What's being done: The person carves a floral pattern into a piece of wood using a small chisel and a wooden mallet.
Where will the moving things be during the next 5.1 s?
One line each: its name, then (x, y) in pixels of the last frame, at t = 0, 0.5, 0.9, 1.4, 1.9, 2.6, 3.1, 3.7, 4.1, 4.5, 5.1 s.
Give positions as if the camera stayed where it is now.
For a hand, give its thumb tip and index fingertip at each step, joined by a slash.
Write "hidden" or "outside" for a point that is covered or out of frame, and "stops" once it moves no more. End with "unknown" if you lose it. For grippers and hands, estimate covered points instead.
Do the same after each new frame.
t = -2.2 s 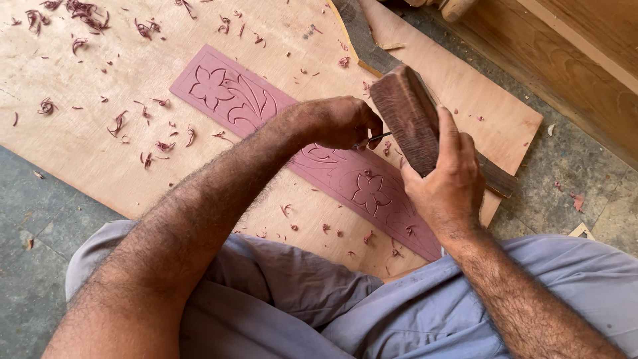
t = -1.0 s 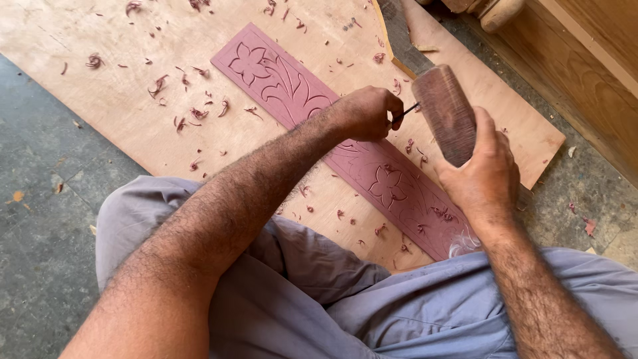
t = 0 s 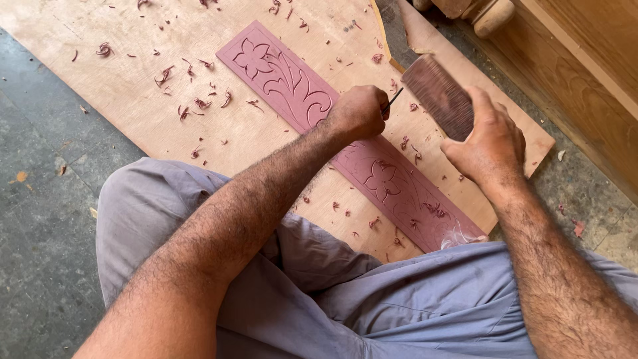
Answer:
dark wooden mallet: (447, 105) (439, 92) (442, 62) (422, 77) (437, 76) (418, 73) (402, 64) (414, 56) (410, 64) (399, 75) (396, 52)
small metal chisel: (387, 105) (379, 105) (375, 104) (360, 109) (377, 106) (371, 107) (359, 108) (360, 105) (370, 108) (370, 110) (359, 107)
left hand: (375, 118)/(383, 118) (369, 126)/(375, 121) (370, 130)/(373, 120) (357, 119)/(365, 116) (367, 121)/(375, 117) (366, 126)/(374, 118) (360, 127)/(363, 115) (358, 112)/(365, 106) (368, 121)/(376, 114) (364, 127)/(371, 121) (363, 123)/(365, 117)
right hand: (443, 143)/(466, 88) (446, 131)/(456, 76) (428, 107)/(469, 47) (430, 124)/(436, 65) (431, 127)/(450, 64) (429, 113)/(435, 54) (417, 107)/(418, 45) (420, 103)/(430, 37) (412, 110)/(426, 45) (416, 112)/(414, 49) (404, 95)/(412, 32)

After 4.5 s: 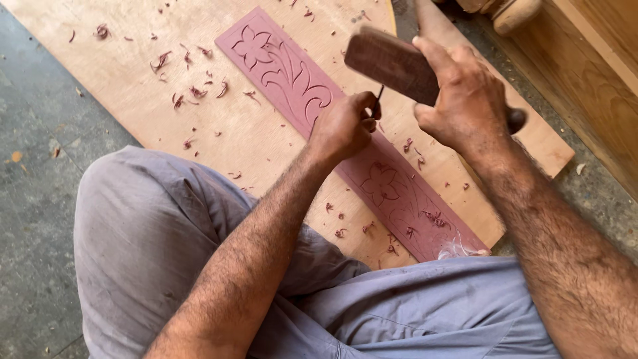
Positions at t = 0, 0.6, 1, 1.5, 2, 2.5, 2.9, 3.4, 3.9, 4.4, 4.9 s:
dark wooden mallet: (407, 70) (404, 45) (396, 68) (420, 56) (402, 74) (393, 74) (386, 72) (380, 76) (385, 75) (365, 88) (438, 41)
small metal chisel: (375, 107) (363, 103) (356, 107) (369, 108) (366, 110) (355, 112) (354, 116) (349, 115) (356, 120) (347, 130) (382, 130)
left hand: (367, 125)/(375, 118) (366, 120)/(369, 114) (359, 124)/(360, 113) (372, 116)/(374, 108) (369, 126)/(370, 117) (364, 126)/(361, 120) (363, 127)/(361, 124) (358, 120)/(354, 118) (363, 124)/(361, 121) (355, 128)/(350, 129) (391, 143)/(394, 144)
right hand: (423, 111)/(423, 43) (410, 92)/(422, 24) (423, 79)/(403, 36) (431, 96)/(439, 27) (427, 104)/(415, 47) (421, 79)/(399, 46) (404, 79)/(394, 32) (405, 81)/(385, 49) (419, 72)/(396, 34) (390, 84)/(369, 59) (441, 83)/(457, 15)

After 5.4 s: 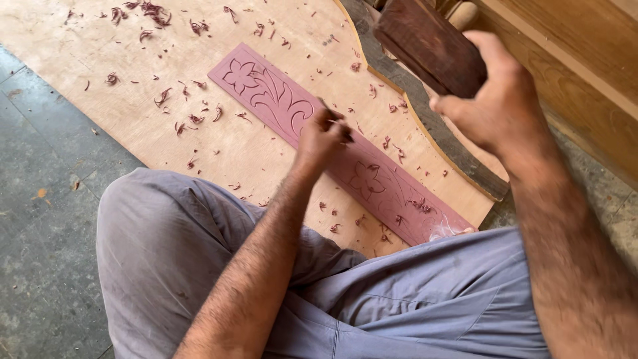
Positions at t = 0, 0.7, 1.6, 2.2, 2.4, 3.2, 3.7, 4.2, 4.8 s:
dark wooden mallet: (441, 52) (410, 93) (396, 84) (410, 96) (413, 97) (420, 106) (420, 113) (494, 75) (496, 51)
small metal chisel: (332, 117) (341, 115) (355, 114) (360, 116) (362, 115) (368, 124) (370, 128) (359, 140) (324, 117)
left hand: (345, 125)/(349, 121) (346, 122)/(346, 114) (356, 123)/(357, 117) (357, 126)/(361, 124) (359, 127)/(361, 125) (360, 129)/(365, 135) (359, 133)/(368, 138) (358, 146)/(364, 150) (330, 125)/(327, 113)
right hand: (435, 101)/(458, 42) (424, 130)/(431, 78) (407, 121)/(408, 66) (428, 132)/(426, 77) (421, 127)/(436, 69) (427, 143)/(440, 93) (425, 149)/(443, 110) (474, 110)/(492, 79) (471, 78)/(505, 28)

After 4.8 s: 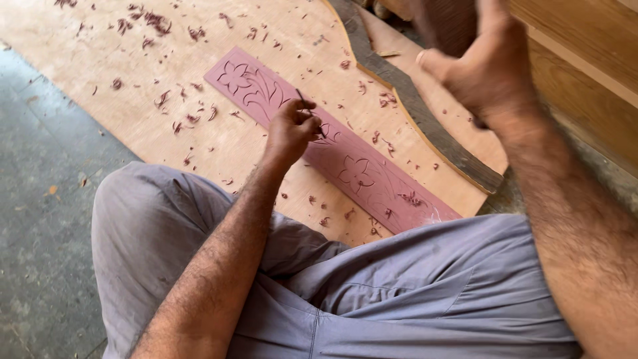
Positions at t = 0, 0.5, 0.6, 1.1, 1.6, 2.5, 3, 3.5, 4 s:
dark wooden mallet: (449, 25) (364, 66) (365, 66) (359, 62) (354, 68) (352, 73) (349, 74) (343, 77) (339, 81)
small metal chisel: (309, 112) (320, 110) (319, 110) (325, 110) (327, 110) (321, 115) (320, 118) (318, 120) (318, 124)
left hand: (315, 119)/(312, 108) (324, 115)/(326, 106) (325, 115)/(326, 107) (328, 118)/(328, 112) (332, 120)/(332, 113) (326, 122)/(327, 117) (326, 123)/(325, 119) stops
right hand: (429, 54)/(455, 2) (382, 100)/(377, 41) (384, 101)/(378, 42) (377, 97)/(371, 38) (387, 87)/(360, 44) (387, 84)/(358, 29) (387, 75)/(345, 35) (367, 66)/(343, 40) (377, 76)/(350, 52)

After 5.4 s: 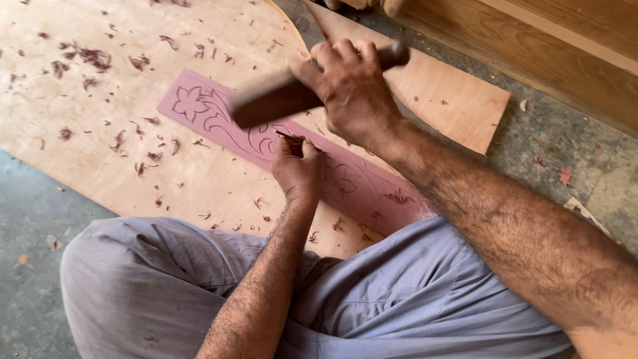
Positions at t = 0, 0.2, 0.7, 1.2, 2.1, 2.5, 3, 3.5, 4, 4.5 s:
dark wooden mallet: (294, 95) (303, 100) (346, 30) (296, 99) (281, 83) (291, 101) (282, 86) (276, 77) (275, 80) (306, 54)
left hand: (307, 140)/(304, 142) (308, 142)/(303, 142) (298, 134)/(297, 130) (308, 139)/(307, 134) (305, 138)/(305, 137) (306, 139)/(306, 136) (308, 142)/(308, 140) (309, 144)/(308, 141) (312, 140)/(311, 139) (298, 137)/(295, 133)
right hand: (330, 87)/(296, 68) (340, 79)/(304, 68) (332, 59)/(350, 4) (326, 84)/(291, 66) (314, 93)/(283, 59) (328, 86)/(283, 62) (298, 106)/(290, 60) (315, 84)/(284, 51) (321, 90)/(286, 65) (332, 81)/(321, 34)

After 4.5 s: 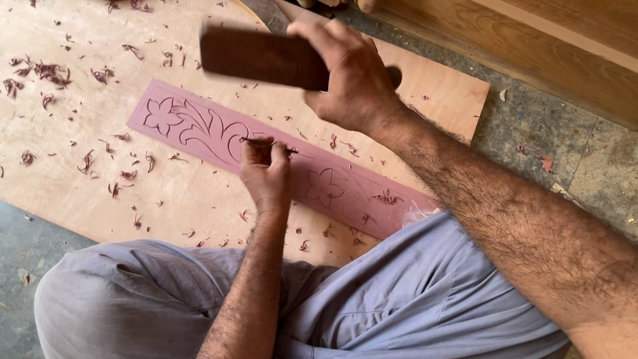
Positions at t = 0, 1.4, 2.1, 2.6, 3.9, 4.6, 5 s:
dark wooden mallet: (277, 58) (265, 104) (273, 106) (272, 110) (276, 112) (255, 81) (288, 110)
small metal chisel: (267, 145) (285, 143) (285, 145) (287, 145) (294, 148) (295, 147) (301, 149)
left hand: (279, 143)/(275, 139) (292, 146)/(291, 143) (293, 145)/(289, 141) (296, 144)/(294, 142) (304, 146)/(299, 145) (302, 147)/(299, 147) (309, 147)/(304, 145)
right hand: (308, 83)/(290, 36) (284, 97)/(257, 65) (297, 92)/(265, 79) (293, 94)/(260, 76) (298, 98)/(273, 88) (296, 102)/(273, 60) (309, 83)/(284, 80)

